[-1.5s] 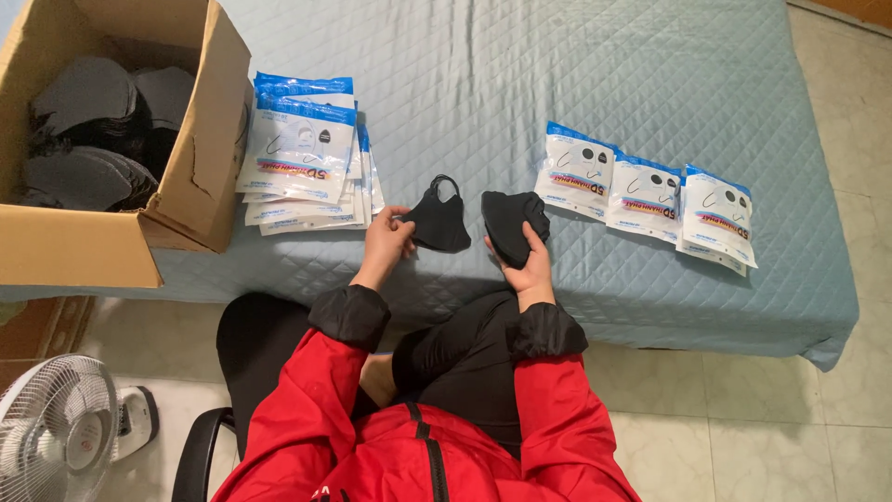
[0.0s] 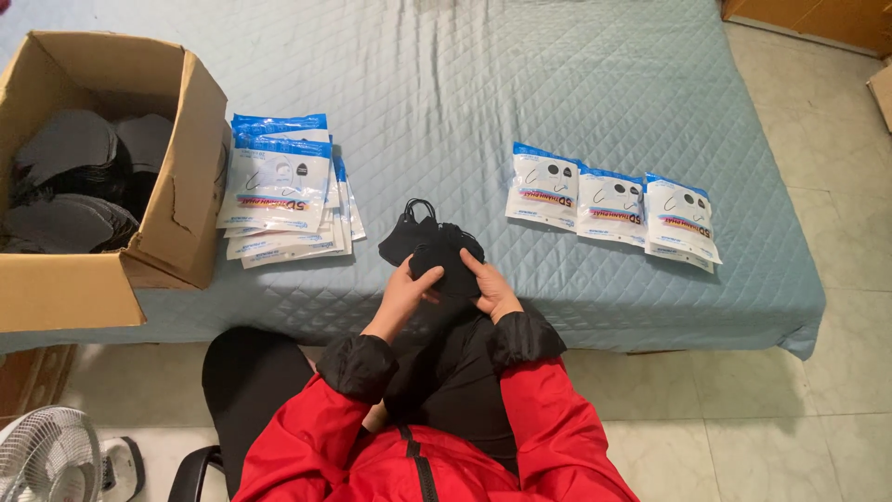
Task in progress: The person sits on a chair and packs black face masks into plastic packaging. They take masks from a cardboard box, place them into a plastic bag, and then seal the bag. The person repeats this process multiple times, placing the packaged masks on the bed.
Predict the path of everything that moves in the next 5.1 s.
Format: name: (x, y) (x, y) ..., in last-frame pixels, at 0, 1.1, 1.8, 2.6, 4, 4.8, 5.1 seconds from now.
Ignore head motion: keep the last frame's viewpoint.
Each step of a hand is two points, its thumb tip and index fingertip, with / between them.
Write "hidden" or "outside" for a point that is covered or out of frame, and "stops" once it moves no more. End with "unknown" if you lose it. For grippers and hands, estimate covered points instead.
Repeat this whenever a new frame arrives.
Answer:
stack of black face masks: (447, 261) (444, 274) (450, 265) (488, 240) (483, 239) (478, 235) (475, 236)
left hand: (441, 268)/(426, 251) (434, 278)/(423, 264) (419, 275)/(409, 250) (388, 239)/(388, 231) (392, 255)/(385, 246) (434, 233)/(428, 234) (426, 187)/(419, 190)
right hand: (461, 254)/(450, 257) (468, 253)/(437, 260) (462, 260)/(448, 259) (501, 233)/(485, 237) (496, 235)/(479, 237) (496, 232)/(471, 230) (491, 232)/(469, 230)

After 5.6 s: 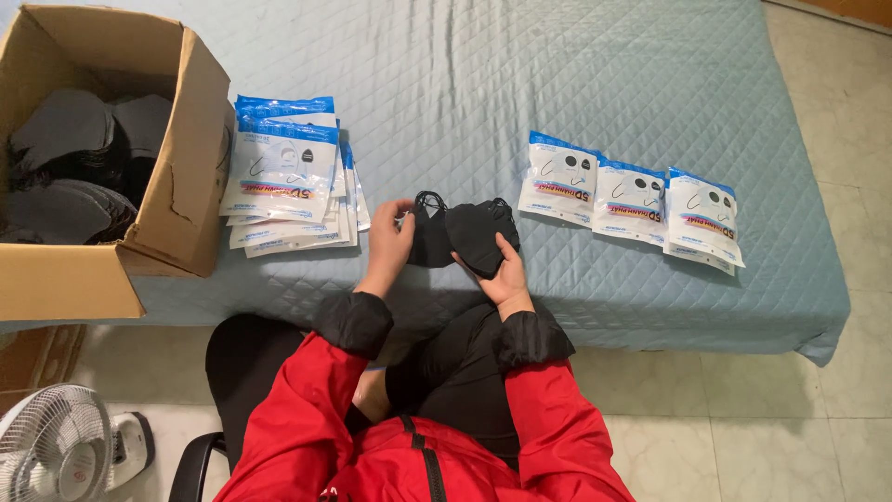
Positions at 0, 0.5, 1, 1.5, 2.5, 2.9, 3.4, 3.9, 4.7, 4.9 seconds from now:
stack of black face masks: (479, 234) (464, 245) (483, 248) (497, 233) (474, 238) (467, 241) (468, 241) (465, 243) (472, 239) (462, 246)
black face mask: hidden hidden (452, 240) (424, 235) stops
left hand: (410, 216)/(412, 204) (439, 255)/(423, 226) (421, 240)/(420, 233) (396, 241)/(396, 230) (430, 274)/(407, 218) (430, 267)/(408, 220) (428, 266)/(416, 235) stops
right hand: (496, 228)/(476, 225) (476, 244)/(457, 239) (492, 233)/(471, 233) (513, 226)/(494, 233) (492, 233)/(474, 235) (486, 236)/(466, 237) (487, 235)/(468, 236) (487, 233)/(465, 236) (495, 230)/(471, 233) (488, 233)/(465, 235)

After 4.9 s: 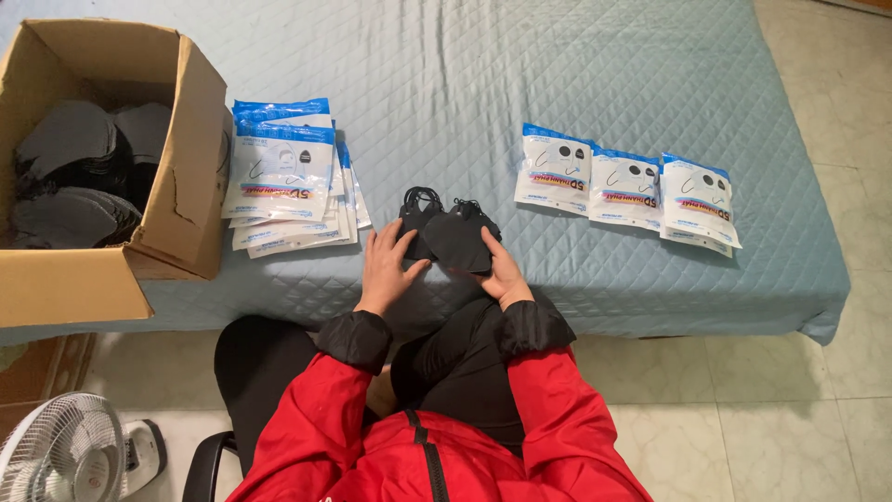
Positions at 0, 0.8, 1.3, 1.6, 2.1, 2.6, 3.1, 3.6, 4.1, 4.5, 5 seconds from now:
stack of black face masks: (460, 238) (470, 232) (465, 232) (470, 234) (493, 217) (490, 218) (478, 226) (478, 232) stops
black face mask: hidden hidden hidden (432, 224) (427, 206) (423, 230) stops
left hand: (429, 260)/(416, 230) (419, 239)/(409, 216) (436, 242)/(419, 218) (432, 241)/(426, 239) (392, 214)/(389, 210) (393, 235)/(393, 225) (395, 237)/(395, 228) (398, 238)/(399, 228) stops
right hand: (485, 224)/(463, 228) (493, 227)/(470, 226) (481, 232)/(468, 223) (480, 230)/(471, 224) (513, 215)/(494, 220) (502, 224)/(495, 226) (489, 232)/(480, 229) (485, 238)/(477, 237) (482, 239)/(474, 236) stops

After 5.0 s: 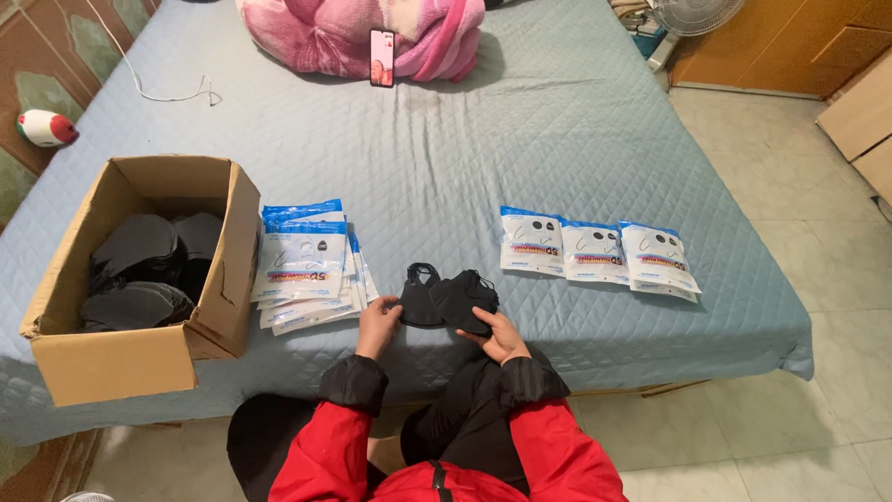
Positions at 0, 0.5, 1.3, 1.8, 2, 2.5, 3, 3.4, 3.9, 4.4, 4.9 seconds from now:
stack of black face masks: (466, 301) (466, 303) (465, 301) (462, 303) (465, 303) (483, 298) (488, 293) (484, 295) (469, 311) (451, 328) (457, 310)
black face mask: hidden hidden hidden hidden hidden (442, 270) (434, 288) (428, 281) stops
left hand: (402, 308)/(398, 301) (404, 311)/(401, 303) (403, 314)/(400, 305) (437, 301)/(427, 287) (437, 305)/(428, 291) (413, 287)/(412, 284) (402, 313)/(402, 304) (405, 318)/(405, 307) (460, 318)/(459, 308) (459, 287)/(453, 283) (422, 294)/(418, 283)
right hand: (472, 307)/(465, 305) (481, 304)/(470, 302) (481, 301)/(466, 300) (476, 302)/(467, 304) (475, 303)/(466, 304) (486, 301)/(479, 301) (492, 294)/(486, 296) (485, 299)/(485, 302) (472, 320)/(466, 311) (463, 329)/(456, 328) (477, 304)/(459, 310)

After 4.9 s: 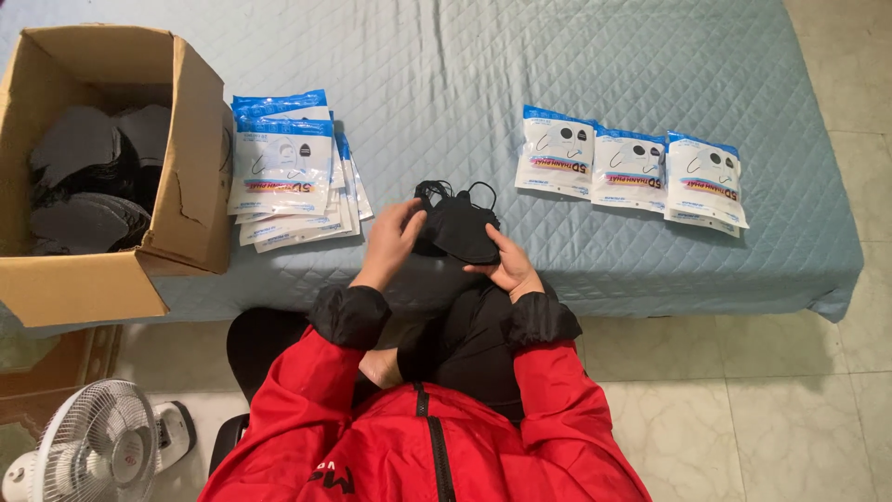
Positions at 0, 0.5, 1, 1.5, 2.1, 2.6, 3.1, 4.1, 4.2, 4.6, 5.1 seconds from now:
stack of black face masks: (464, 230) (464, 230) (464, 231) (485, 227) (495, 211) (488, 205) (491, 196) (465, 204) (463, 204) (475, 208) (482, 213)
left hand: (423, 214)/(420, 200) (435, 237)/(426, 222) (434, 242)/(422, 230) (414, 220)/(418, 210) (401, 232)/(404, 220) (431, 261)/(416, 206) (435, 250)/(418, 218) (414, 165)/(410, 162) (405, 164)/(401, 160) (440, 198)/(437, 182) (443, 214)/(443, 209)
right hand: (487, 224)/(467, 230) (486, 226)/(468, 230) (484, 226)/(468, 231) (491, 223)/(482, 223) (508, 215)/(496, 215) (500, 209)/(491, 203) (505, 198)/(497, 192) (481, 207)/(470, 204) (477, 208)/(468, 203) (482, 212)/(471, 211) (492, 214)/(478, 213)

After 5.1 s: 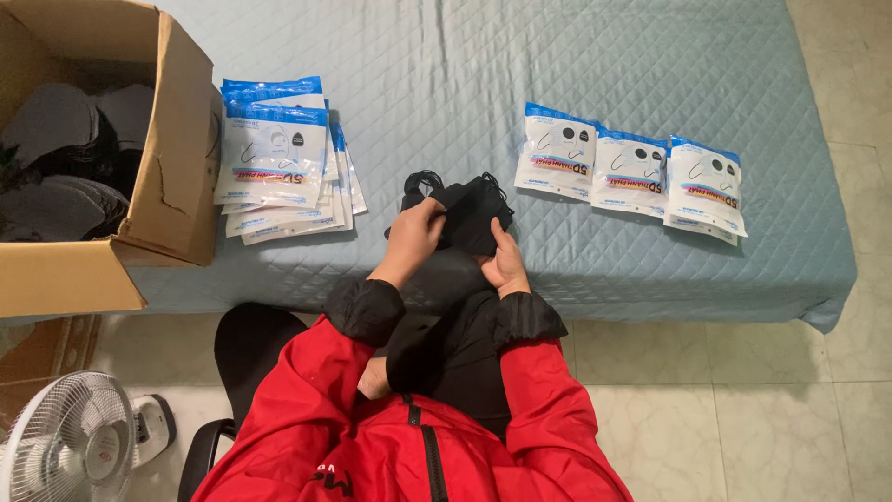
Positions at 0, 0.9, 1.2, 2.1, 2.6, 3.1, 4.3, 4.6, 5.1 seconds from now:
stack of black face masks: (481, 216) (494, 206) (492, 208) (496, 209) (499, 200) (499, 197) (496, 209) (496, 213) (502, 214)
black face mask: (453, 206) (421, 228) stops
left hand: (442, 216)/(442, 211) (407, 233)/(395, 211) (430, 249)/(415, 202) (423, 266)/(403, 220) (389, 355)/(371, 360) (394, 356)/(378, 361) (324, 370)/(316, 369) (351, 383)/(343, 381) (359, 359)/(356, 355)
right hand: (492, 218)/(477, 216) (507, 210)/(495, 205) (505, 212)/(492, 204) (511, 212)/(500, 204) (514, 201)/(510, 191) (514, 197)/(514, 189) (510, 202)/(502, 204) (507, 207)/(508, 204) (525, 212)/(510, 210)

